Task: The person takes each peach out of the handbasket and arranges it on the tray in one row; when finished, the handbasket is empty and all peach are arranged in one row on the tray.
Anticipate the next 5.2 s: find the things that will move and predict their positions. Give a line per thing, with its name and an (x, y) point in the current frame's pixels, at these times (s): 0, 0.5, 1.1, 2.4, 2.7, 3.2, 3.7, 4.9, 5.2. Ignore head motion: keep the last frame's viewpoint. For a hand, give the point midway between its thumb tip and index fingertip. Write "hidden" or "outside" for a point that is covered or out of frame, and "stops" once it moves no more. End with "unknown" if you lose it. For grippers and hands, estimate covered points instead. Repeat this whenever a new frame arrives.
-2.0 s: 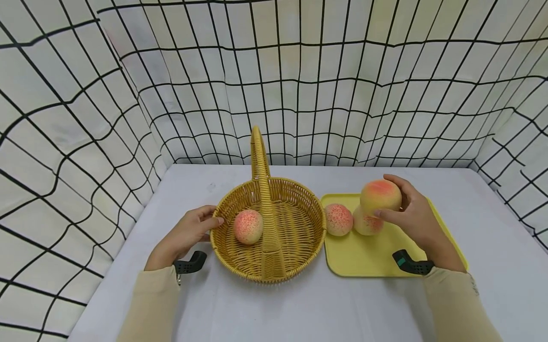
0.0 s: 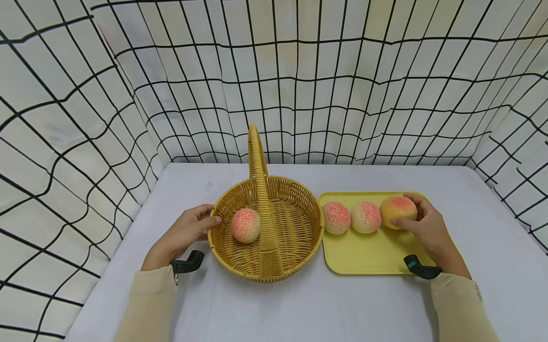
right hand: (386, 207) (385, 208) (385, 210) (384, 211) (383, 211) (384, 210) (388, 204) (284, 174) (253, 183)

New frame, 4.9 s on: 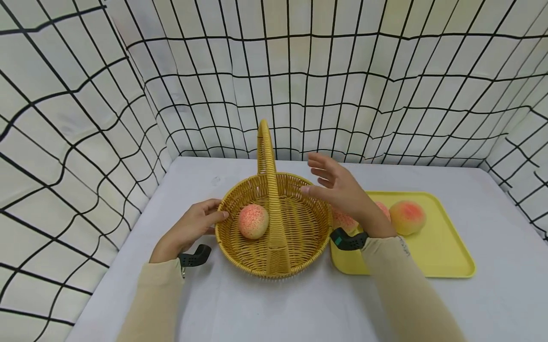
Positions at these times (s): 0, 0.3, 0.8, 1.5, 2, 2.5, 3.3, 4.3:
pink speckled peach: (253, 221) (253, 221) (253, 221) (254, 222) (253, 222) (254, 222) (261, 211) (296, 198)
right hand: (294, 171) (262, 180) (242, 198) (240, 213) (237, 218) (238, 220) (246, 208) (281, 193)

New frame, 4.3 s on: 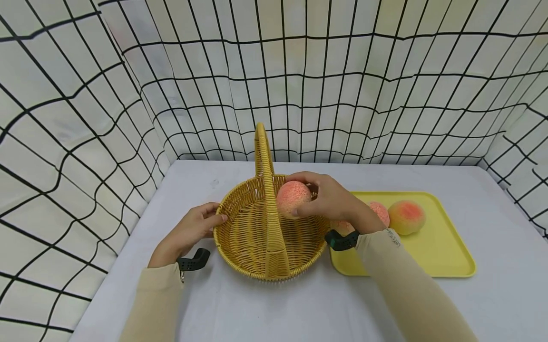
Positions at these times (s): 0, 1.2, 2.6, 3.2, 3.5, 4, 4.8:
pink speckled peach: (294, 199) (364, 189) (443, 196) (444, 207) (442, 210) stops
right hand: (279, 195) (349, 181) (431, 189) (431, 199) (430, 202) (429, 204) (426, 206)

